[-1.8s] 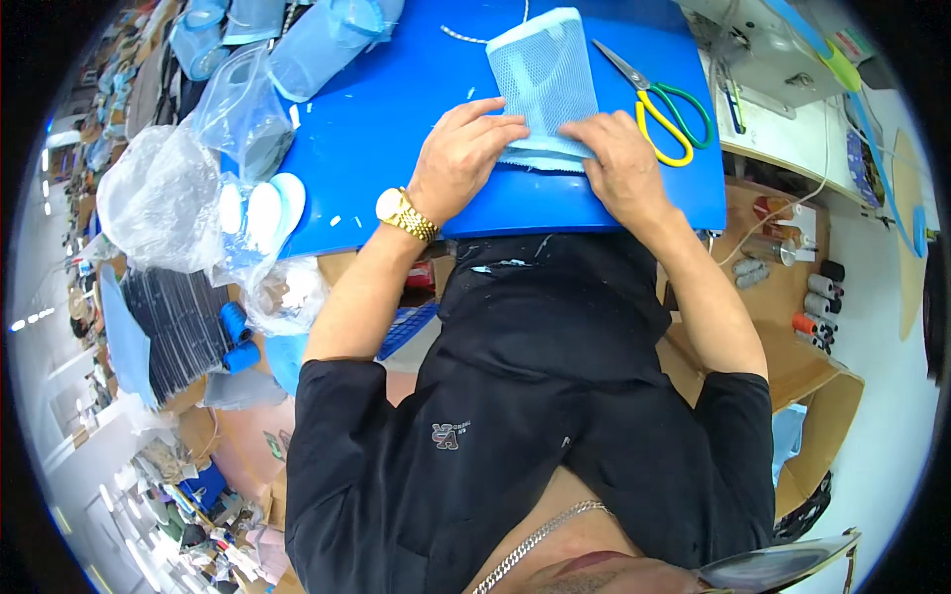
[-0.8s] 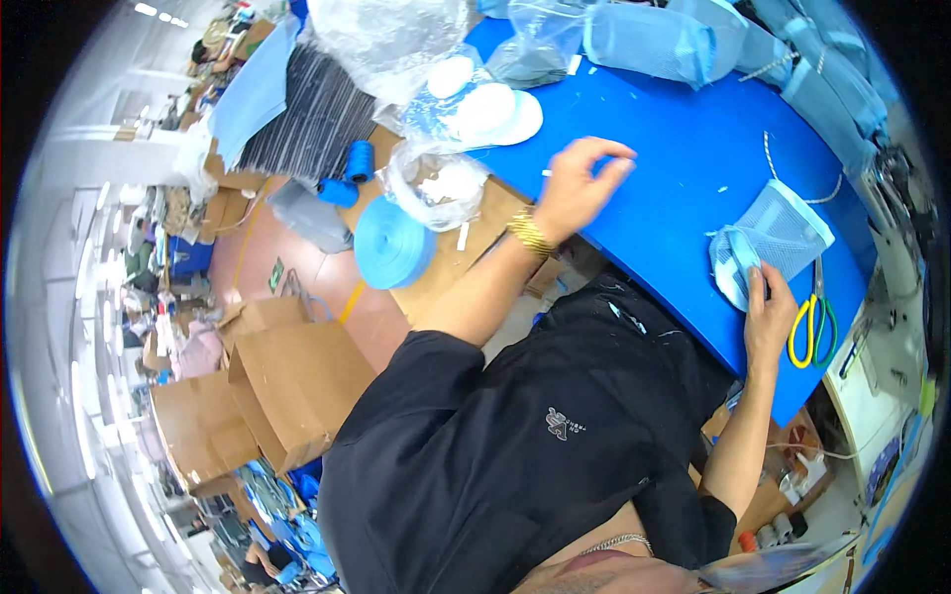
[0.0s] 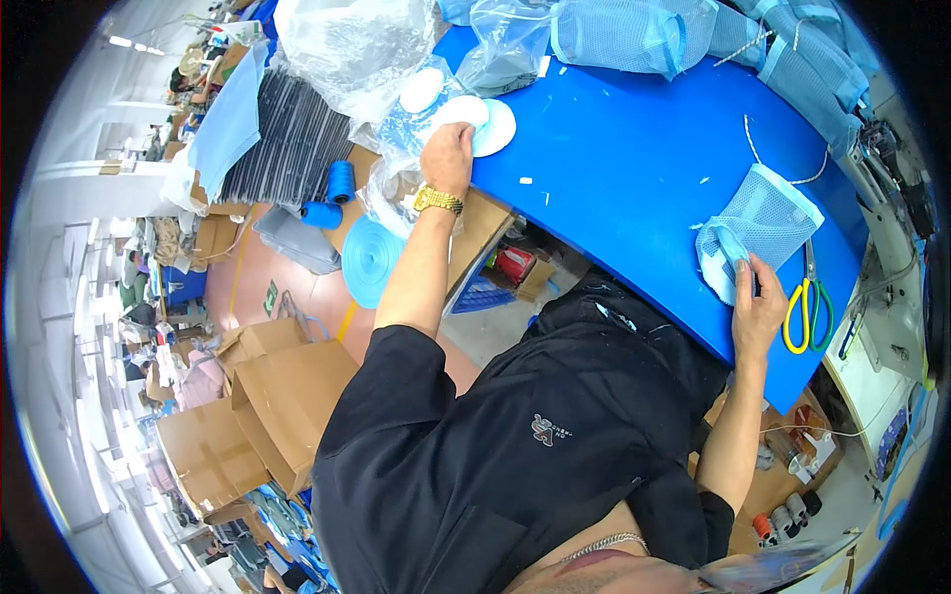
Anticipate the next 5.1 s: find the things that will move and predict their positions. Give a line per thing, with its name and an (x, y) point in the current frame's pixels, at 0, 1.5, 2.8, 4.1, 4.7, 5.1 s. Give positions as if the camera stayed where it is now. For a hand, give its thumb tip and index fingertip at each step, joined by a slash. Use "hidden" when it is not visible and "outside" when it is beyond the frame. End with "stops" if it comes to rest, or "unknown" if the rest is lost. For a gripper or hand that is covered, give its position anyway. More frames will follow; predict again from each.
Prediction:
light blue mesh drawstring bag: (759, 227) (773, 241) (773, 241) (757, 247) (754, 252) (748, 253)
round light blue fabric piece: (462, 119) (694, 286) (689, 303) (691, 283) (688, 290) (684, 293)
left hand: (471, 131)/(466, 128) (691, 256)/(696, 248) (659, 280)/(677, 284) (704, 263)/(703, 252) (709, 267)/(700, 253) (700, 263)/(691, 251)
right hand: (742, 265)/(748, 255) (741, 275)/(763, 255) (712, 319)/(717, 319) (736, 280)/(730, 274) (710, 295)/(719, 301) (706, 295)/(717, 309)

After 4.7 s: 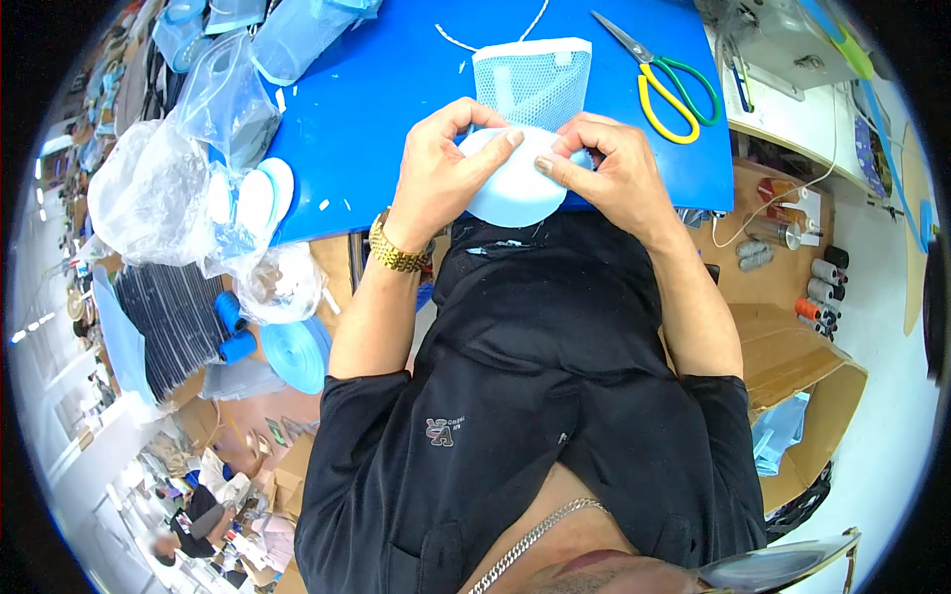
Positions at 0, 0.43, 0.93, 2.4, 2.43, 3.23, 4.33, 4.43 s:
light blue mesh drawstring bag: (532, 89) (527, 95) (537, 108) outside outside outside stops
round light blue fabric piece: (516, 177) (515, 183) (516, 200) outside outside outside outside outside
left hand: (518, 139)/(503, 134) (511, 142)/(494, 139) (520, 154)/(501, 151) outside outside outside outside outside
right hand: (546, 163)/(564, 159) (542, 166)/(568, 168) (542, 168)/(546, 162) outside outside outside outside outside

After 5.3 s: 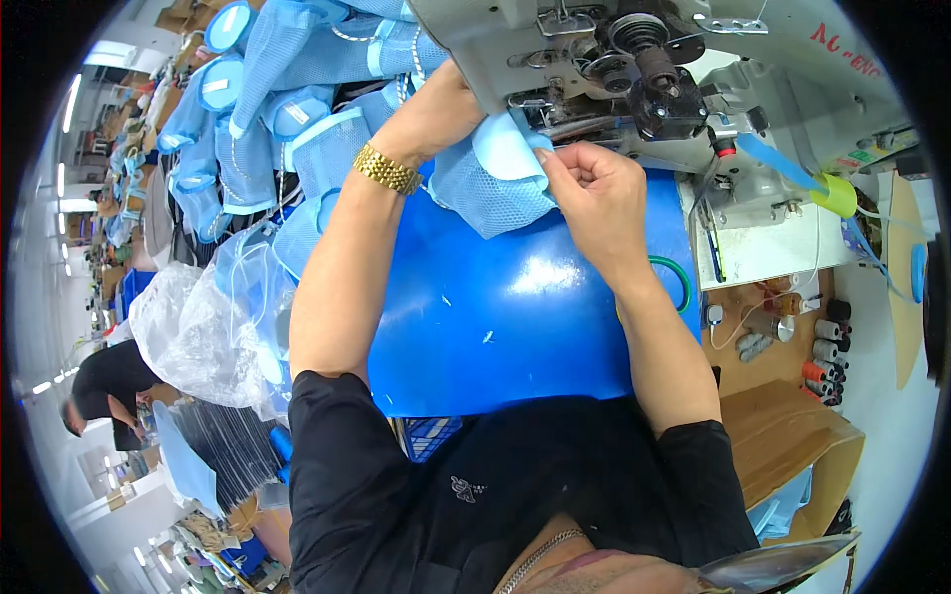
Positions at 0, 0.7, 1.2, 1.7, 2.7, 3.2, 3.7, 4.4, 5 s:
light blue mesh drawstring bag: (487, 195) (523, 138) (533, 104) (539, 101) (535, 103) (540, 98) (542, 102) (534, 113) (497, 155)
round light blue fabric piece: (508, 146) hidden hidden hidden hidden hidden hidden hidden (538, 109)
small white label strip: hidden hidden hidden hidden (334, 422) (328, 425) (329, 423) (308, 400) (393, 288)
left hand: (513, 94)/(526, 73) (250, 388)/(250, 382) (336, 429)/(337, 427) (344, 406)/(347, 405) (332, 427)/(332, 427) (324, 429)/(329, 428) (327, 426)/(332, 431) (311, 406)/(313, 391) (396, 300)/(374, 267)
right hand: (538, 159)/(543, 172) (591, 116)/(593, 114) (609, 87)/(606, 87) (607, 85)/(602, 90) (604, 83)/(602, 89) (609, 82)/(606, 82) (608, 83)/(605, 86) (600, 95)/(598, 98) (555, 129)/(554, 136)

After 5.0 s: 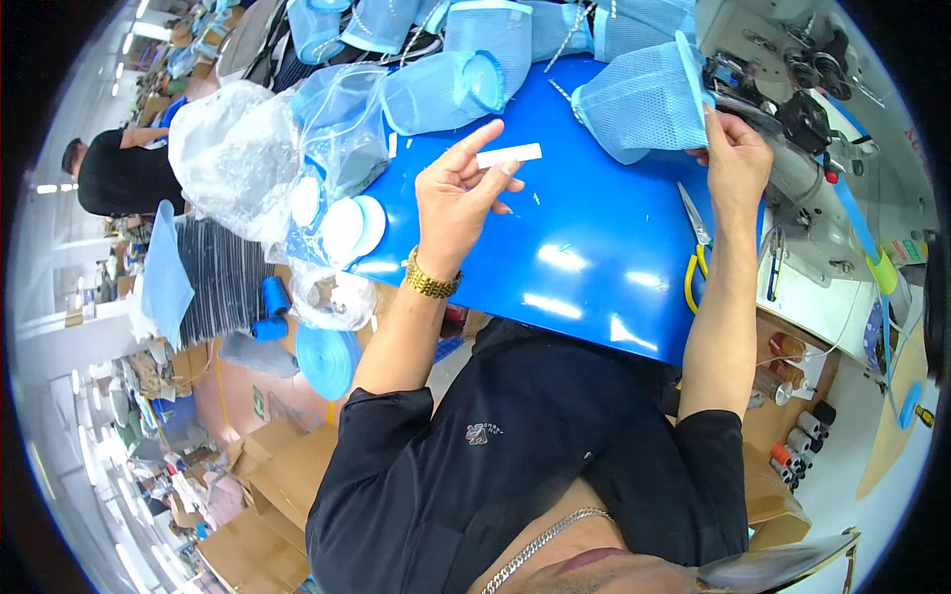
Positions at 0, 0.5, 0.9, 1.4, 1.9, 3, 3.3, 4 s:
light blue mesh drawstring bag: (642, 101) (635, 103) (661, 145) (634, 134) stops
round light blue fabric piece: (692, 86) (671, 81) (665, 95) (658, 112) (666, 109) (666, 114) stops
small white label strip: (510, 154) (577, 117) (712, 120) (667, 94) (674, 95) (680, 101) (680, 99) (681, 108)
left hand: (510, 165)/(499, 129) (584, 121)/(582, 111) (695, 116)/(700, 106) (673, 93)/(668, 96) (682, 92)/(671, 93) (681, 98)/(667, 96) (688, 95)/(673, 102) (688, 105)/(673, 105)
right hand: (700, 106)/(693, 113) (688, 113)/(682, 122) stops

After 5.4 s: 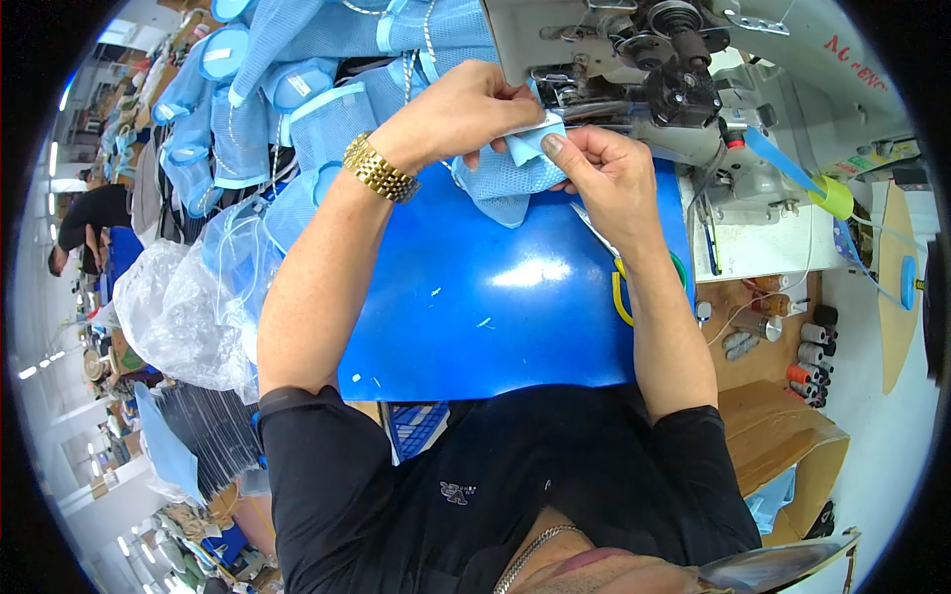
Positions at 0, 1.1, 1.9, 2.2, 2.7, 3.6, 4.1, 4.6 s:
light blue mesh drawstring bag: (507, 181) (509, 152) (483, 158) (470, 154) (580, 174) (522, 183) (537, 176) (541, 162)
round light blue fabric piece: (530, 141) (508, 103) (529, 83) (519, 67) (537, 80) (523, 97) (519, 93) (510, 87)
small white label strip: (541, 122) (526, 102) (551, 85) hidden hidden hidden hidden hidden
left hand: (544, 113)/(533, 123) (531, 206)/(534, 187) (571, 218)/(559, 214) (566, 162)/(569, 136) (548, 153)/(558, 129) (513, 143)/(545, 117) (523, 140)/(547, 118) (522, 139)/(544, 116)
right hand: (548, 141)/(544, 149) (555, 140)/(553, 159) (576, 160)/(571, 164) (578, 154)/(579, 166) (577, 178)/(573, 154) (542, 168)/(541, 155) (552, 153)/(548, 151) (556, 158)/(562, 158)

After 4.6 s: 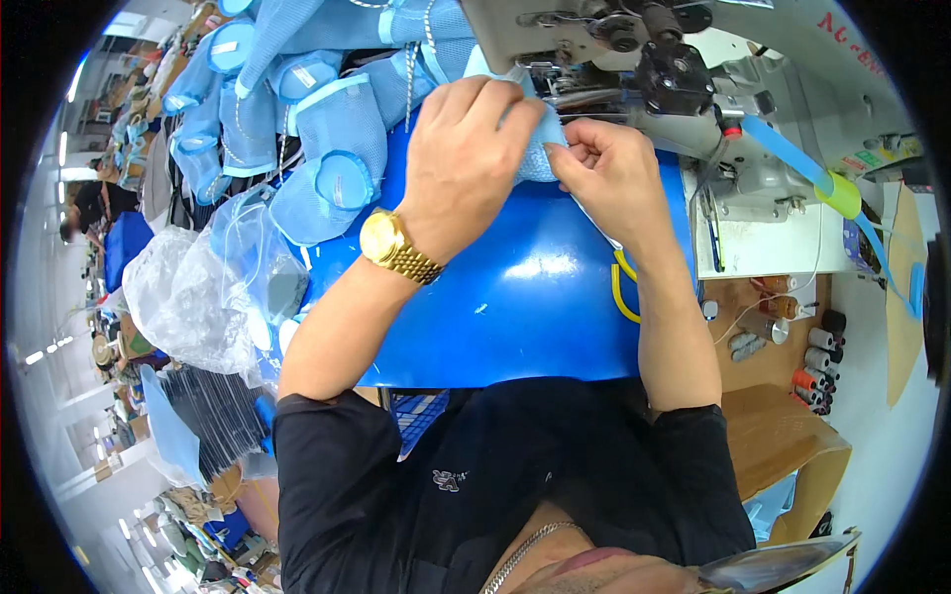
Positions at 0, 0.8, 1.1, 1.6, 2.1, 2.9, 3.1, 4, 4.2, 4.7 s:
light blue mesh drawstring bag: (536, 156) (522, 161) (525, 164) (529, 161) (507, 171) (507, 178) (512, 181) (510, 181) (512, 184) (513, 176)
round light blue fabric piece: (505, 82) (503, 95) (512, 97) (506, 91) (520, 101) (523, 107) (516, 91) (520, 99) (525, 108) (518, 94)
left hand: (516, 133)/(538, 110) (502, 141)/(521, 115) (503, 144)/(532, 118) (510, 140)/(533, 115) (493, 136)/(525, 122) (502, 142)/(528, 125) (509, 133)/(540, 117) (499, 135)/(522, 121) (499, 145)/(524, 132) (501, 135)/(529, 118)
right hand: (552, 152)/(559, 152) (552, 157)/(568, 164) (555, 151)/(564, 155) (549, 140)/(557, 141) (552, 155)/(575, 166) (548, 156)/(543, 146) (551, 145)/(546, 143) (536, 147)/(560, 160) (548, 165)/(556, 172) (547, 140)/(543, 154)

